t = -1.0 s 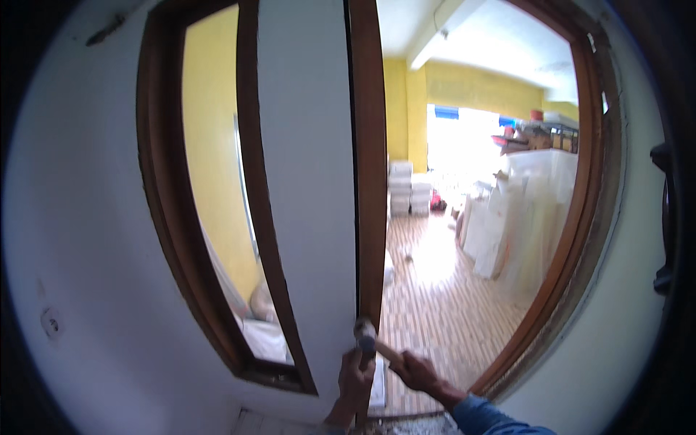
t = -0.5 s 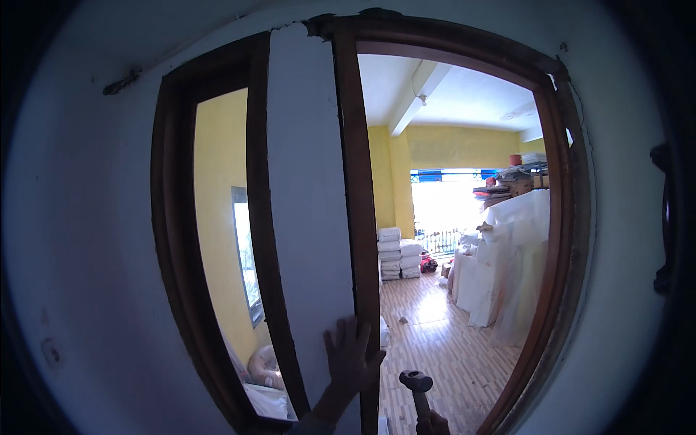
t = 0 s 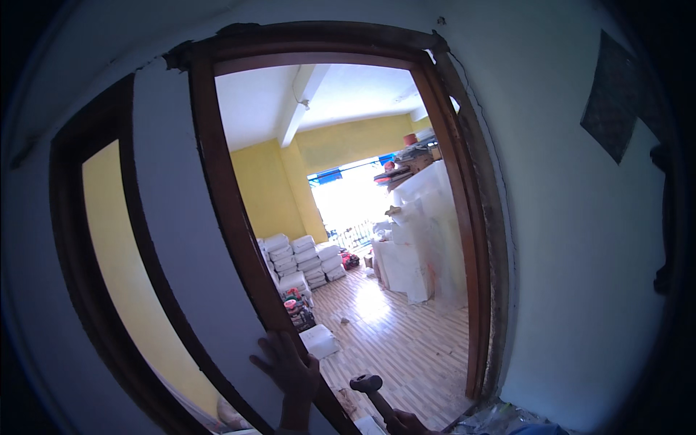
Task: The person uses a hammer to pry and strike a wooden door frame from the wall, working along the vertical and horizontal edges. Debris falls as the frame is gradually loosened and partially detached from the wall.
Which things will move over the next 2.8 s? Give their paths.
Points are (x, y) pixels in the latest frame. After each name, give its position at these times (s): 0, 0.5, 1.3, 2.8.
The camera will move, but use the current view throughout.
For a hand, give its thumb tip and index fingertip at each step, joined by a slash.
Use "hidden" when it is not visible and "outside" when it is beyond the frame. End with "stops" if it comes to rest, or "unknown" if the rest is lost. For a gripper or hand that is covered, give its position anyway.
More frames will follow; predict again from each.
wooden-handled hammer: (377, 399) (395, 413) (435, 417) (454, 403)
left hand: (308, 359)/(279, 334) (306, 359)/(276, 331) (300, 353)/(269, 331) (280, 384)/(258, 376)
right hand: (388, 414)/(385, 422) (404, 430)/(404, 434) (449, 423)/(459, 427) (465, 404)/(476, 406)

